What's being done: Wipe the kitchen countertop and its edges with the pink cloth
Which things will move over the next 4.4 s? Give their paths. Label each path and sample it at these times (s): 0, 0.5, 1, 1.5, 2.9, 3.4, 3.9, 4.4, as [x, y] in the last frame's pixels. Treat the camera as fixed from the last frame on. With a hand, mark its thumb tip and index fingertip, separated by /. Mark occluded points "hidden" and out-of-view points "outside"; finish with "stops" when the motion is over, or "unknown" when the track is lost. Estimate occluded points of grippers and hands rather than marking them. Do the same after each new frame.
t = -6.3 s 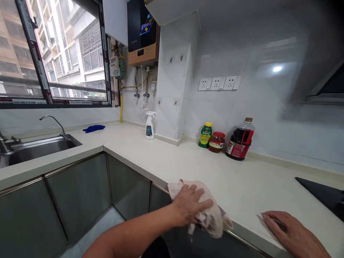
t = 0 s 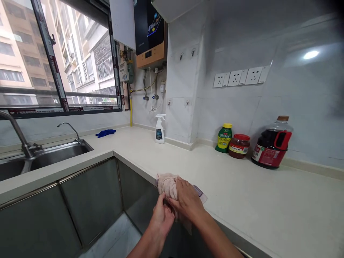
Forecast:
pink cloth: [174, 189] [185, 196] [182, 196] [181, 196] [255, 245] [184, 197] outside outside
left hand: [165, 194]/[166, 194] [167, 192]/[168, 191] [164, 189]/[167, 190] [164, 194]/[162, 191] [221, 232]/[232, 232] [173, 202]/[175, 198] outside [213, 190]/[212, 186]
right hand: [173, 198]/[175, 181] [191, 208]/[189, 193] [186, 204]/[186, 190] [187, 204]/[187, 190] unknown

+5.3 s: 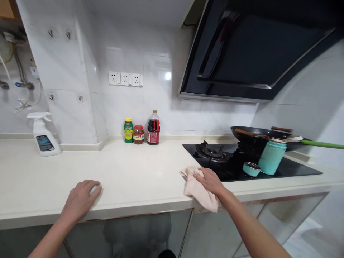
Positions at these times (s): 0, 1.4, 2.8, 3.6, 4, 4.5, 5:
pink cloth: [199, 188] [207, 192] outside outside [267, 248] [168, 173] [167, 183]
left hand: [99, 187]/[99, 186] [117, 190]/[120, 188] outside [221, 256]/[221, 257] [208, 212]/[204, 213] [147, 127]/[146, 129] [143, 163]/[142, 167]
right hand: [195, 174]/[197, 173] [219, 213]/[209, 204] outside outside [317, 205]/[301, 201] [191, 130]/[192, 134] [195, 162]/[192, 164]

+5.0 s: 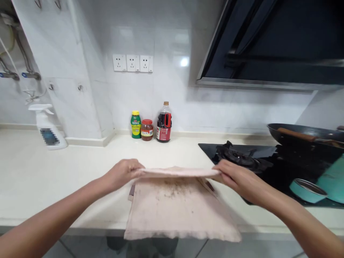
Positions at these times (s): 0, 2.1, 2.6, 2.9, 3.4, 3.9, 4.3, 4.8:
pink cloth: [177, 202] hidden [136, 186] [130, 188] [155, 169] [187, 192] [227, 220] [171, 190]
left hand: [146, 172]/[145, 175] [96, 188]/[102, 190] [96, 188]/[102, 190] [95, 188]/[101, 190] [96, 187]/[100, 190] [99, 185]/[102, 188] [100, 187]/[104, 190] [101, 188]/[106, 187]

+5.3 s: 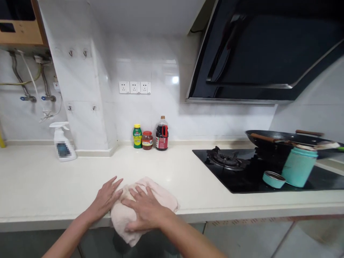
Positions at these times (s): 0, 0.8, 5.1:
pink cloth: [141, 208] [241, 208] [69, 184]
left hand: [121, 192]/[123, 182] [124, 197]/[124, 190] [84, 177]/[78, 173]
right hand: [124, 233]/[122, 200] [234, 221]/[224, 201] unknown

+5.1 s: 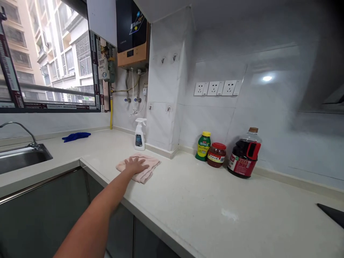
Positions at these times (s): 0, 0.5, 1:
pink cloth: [139, 167] [135, 179] outside
left hand: [149, 166]/[145, 161] [150, 179]/[143, 171] outside/[284, 249]

